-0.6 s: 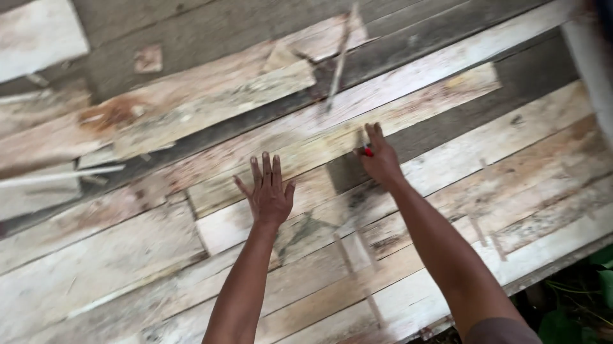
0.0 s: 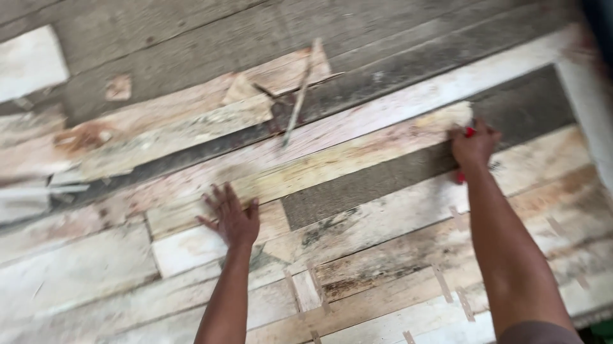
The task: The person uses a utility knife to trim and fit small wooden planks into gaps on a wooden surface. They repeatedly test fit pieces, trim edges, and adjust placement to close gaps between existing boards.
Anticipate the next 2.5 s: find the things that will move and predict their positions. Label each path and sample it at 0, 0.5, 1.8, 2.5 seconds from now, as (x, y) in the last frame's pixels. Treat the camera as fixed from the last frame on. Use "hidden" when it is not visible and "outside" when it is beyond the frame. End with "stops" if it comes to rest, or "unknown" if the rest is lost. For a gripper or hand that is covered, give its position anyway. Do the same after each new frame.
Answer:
long yellowish wooden plank: (311, 168) (332, 163) (321, 169) (319, 171)

